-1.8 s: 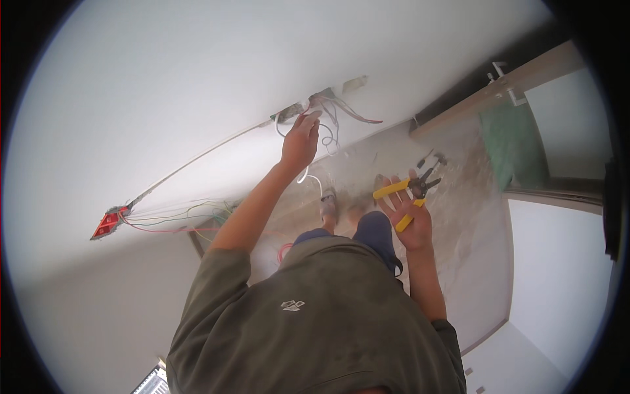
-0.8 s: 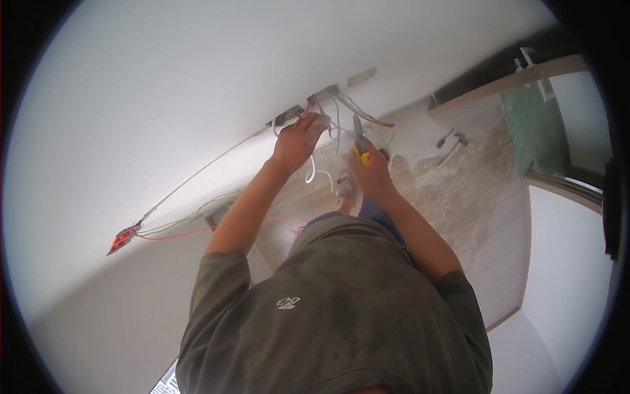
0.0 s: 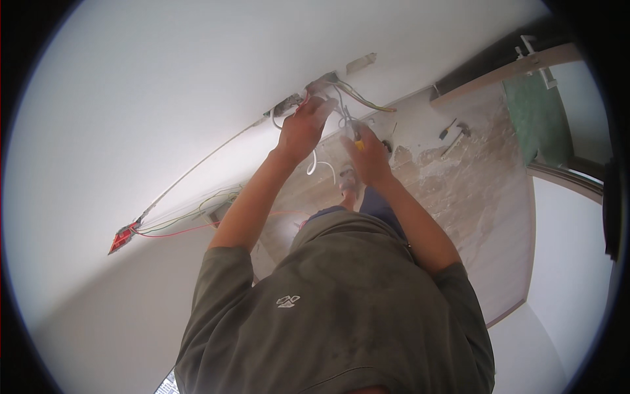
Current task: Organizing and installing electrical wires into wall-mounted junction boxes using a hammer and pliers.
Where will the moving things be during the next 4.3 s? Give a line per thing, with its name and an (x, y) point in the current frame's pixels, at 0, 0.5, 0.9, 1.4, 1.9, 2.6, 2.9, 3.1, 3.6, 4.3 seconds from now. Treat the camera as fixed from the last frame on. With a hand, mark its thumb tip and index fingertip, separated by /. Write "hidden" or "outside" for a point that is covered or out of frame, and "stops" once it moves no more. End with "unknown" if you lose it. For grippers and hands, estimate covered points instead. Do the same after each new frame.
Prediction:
yellow-handled wire stripper pliers: (356, 139) (363, 142) (360, 142) (360, 131) (360, 137) (354, 120) (356, 117) (352, 114) (350, 113) (347, 113)
left hand: (324, 117)/(332, 105) (326, 119)/(330, 106) (329, 113)/(332, 102) (328, 113)/(329, 104) (330, 110)/(332, 106) (331, 108)/(330, 104) (334, 101)/(332, 100) stops
right hand: (345, 139)/(355, 126) (352, 147)/(362, 128) (349, 145)/(358, 126) (350, 137)/(359, 121) (347, 146)/(361, 124) (350, 125)/(351, 106) (355, 126)/(358, 101) (352, 123)/(357, 98) stops

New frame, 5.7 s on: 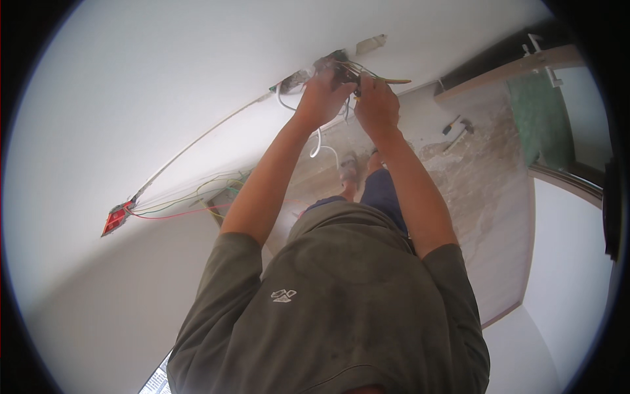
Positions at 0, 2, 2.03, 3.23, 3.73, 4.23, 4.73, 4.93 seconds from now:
yellow-handled wire stripper pliers: (356, 87) (365, 101) (366, 103) (377, 133) (351, 100) (349, 96) stops
blue-grey wires: (346, 106) (328, 102) (327, 102) (349, 88) stops
left hand: (350, 85)/(344, 80) (363, 87)/(352, 90) (362, 86)/(350, 90) (339, 82)/(334, 79) (337, 82)/(333, 82) (335, 82)/(333, 82) (349, 89)/(338, 79) (352, 93)/(340, 83)
right hand: (362, 90)/(364, 78) (357, 112)/(357, 97) (354, 115)/(352, 101) (368, 139)/(376, 112) (350, 110)/(356, 84) (349, 104)/(357, 81) (350, 97)/(359, 81) (350, 99)/(358, 83)

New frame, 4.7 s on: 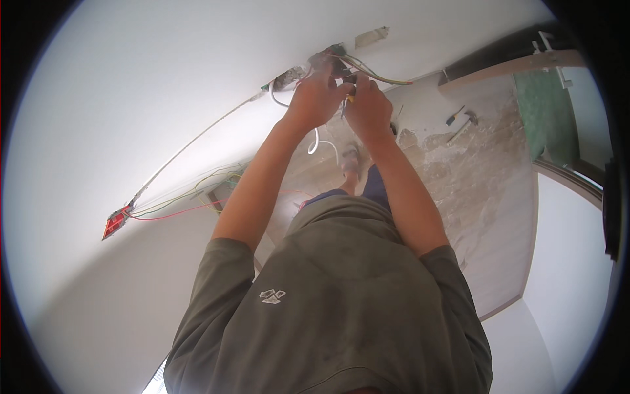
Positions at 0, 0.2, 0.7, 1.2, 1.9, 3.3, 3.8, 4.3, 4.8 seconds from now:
yellow-handled wire stripper pliers: (350, 89) (352, 89) (368, 105) (414, 153) (395, 162) (363, 107) (410, 103) (365, 105) (362, 96)
blue-grey wires: (343, 106) (343, 106) (343, 106) (339, 93) hidden (344, 92) stops
short red wire: hidden hidden hidden (307, 70) (341, 60) (338, 71) (335, 74) (341, 74) (341, 72)
left hand: (347, 84)/(336, 74) (350, 89)/(338, 77) (353, 91)/(327, 87) (319, 99)/(312, 82) (351, 73)/(356, 62) (336, 73)/(342, 72) (334, 77)/(334, 69) (340, 77)/(337, 73) (340, 76)/(335, 69)
right hand: (349, 91)/(359, 75) (349, 94)/(358, 77) (351, 102)/(355, 90) (403, 152)/(405, 143) (391, 160)/(395, 147) (359, 113)/(366, 95) (395, 106)/(400, 101) (363, 114)/(370, 92) (360, 104)/(367, 84)

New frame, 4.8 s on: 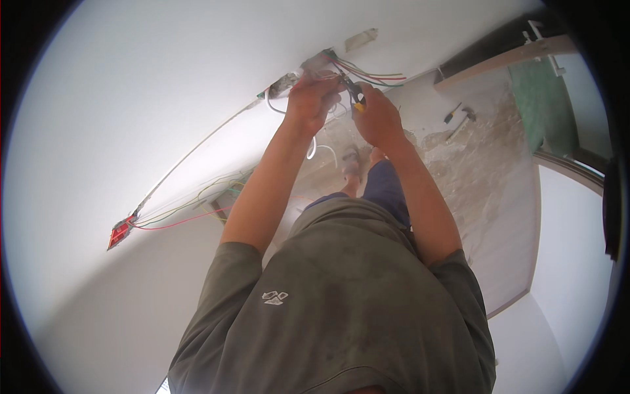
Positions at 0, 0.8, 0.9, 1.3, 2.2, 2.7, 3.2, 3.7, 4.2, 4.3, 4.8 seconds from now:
yellow-handled wire stripper pliers: (357, 98) (348, 96) (348, 96) (348, 96) (343, 102) (377, 120) (360, 91) (361, 114) (354, 132) (355, 133) (453, 158)
blue-grey wires: (338, 95) (338, 95) (338, 95) (338, 95) (338, 95) (338, 95) (338, 95) (338, 95) (324, 79) (325, 80) (339, 92)
short red wire: (335, 76) (333, 77) (333, 77) (334, 76) (330, 70) (329, 69) (328, 68) (329, 69) (299, 81) stops
left hand: (334, 80)/(329, 73) (332, 78)/(332, 70) (331, 79)/(331, 71) (331, 80)/(330, 70) (324, 77)/(328, 77) (330, 85)/(328, 85) (329, 80)/(331, 85) (327, 81)/(329, 82) (328, 85)/(334, 85) stops
right hand: (356, 107)/(362, 86) (347, 105)/(354, 86) (346, 105)/(354, 86) (348, 103)/(356, 88) (330, 117)/(335, 101) (385, 126)/(382, 99) (374, 90)/(371, 78) (362, 128)/(369, 121) (354, 128)/(333, 133) (352, 133)/(336, 137) (442, 162)/(431, 150)

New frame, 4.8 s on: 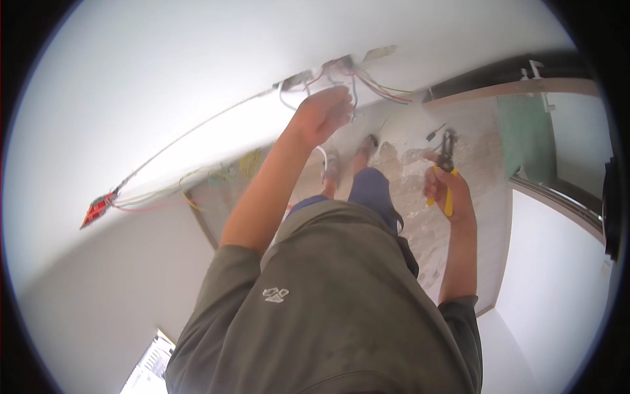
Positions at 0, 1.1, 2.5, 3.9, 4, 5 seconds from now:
yellow-handled wire stripper pliers: (444, 172) (448, 164) (400, 115) (408, 122) (391, 129) (409, 99)
bundle of red, green and yellow wires: (379, 90) (379, 90) (370, 81) (366, 88) (368, 85) (387, 71)
blue-grey wires: (352, 95) (352, 95) (348, 82) hidden hidden (338, 85)
left hand: (338, 91)/(344, 91) (304, 128)/(295, 120) (345, 96)/(350, 92) (347, 85)/(351, 84) (351, 86)/(354, 87) (336, 91)/(341, 96)
right hand: (434, 175)/(424, 163) (443, 163)/(435, 154) (385, 82)/(371, 94) (378, 98)/(374, 103) (368, 108)/(365, 113) (402, 66)/(396, 70)

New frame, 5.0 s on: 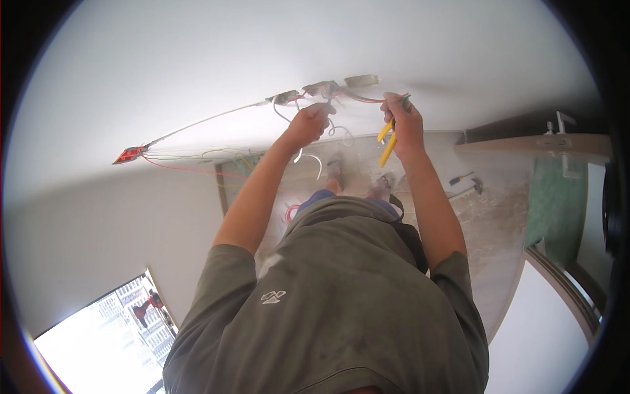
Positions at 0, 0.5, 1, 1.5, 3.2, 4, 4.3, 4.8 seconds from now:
yellow-handled wire stripper pliers: (391, 129) (384, 183) (322, 142) (321, 143) (365, 148) (341, 149) (347, 161) (351, 159)
bundle of red, green and yellow wires: (366, 99) (360, 112) (360, 112) (360, 112) (350, 111) (354, 110) (359, 113) (359, 113)
blue-grey wires: (329, 106) (324, 108) (306, 110) (307, 108) (331, 102) (332, 102) (335, 103) (337, 105)
left hand: (327, 112)/(334, 116) (313, 114)/(326, 117) (320, 116)/(323, 121) (320, 121)/(313, 123) (318, 101)/(326, 112) (319, 101)/(321, 115) (326, 105)/(329, 119) (324, 110)/(332, 120)
right hand: (389, 96)/(384, 99) (373, 143)/(372, 148) (308, 101)/(308, 113) (306, 98)/(309, 111) (344, 116)/(346, 124) (330, 114)/(329, 112) (334, 118)/(334, 116) (338, 118)/(338, 118)

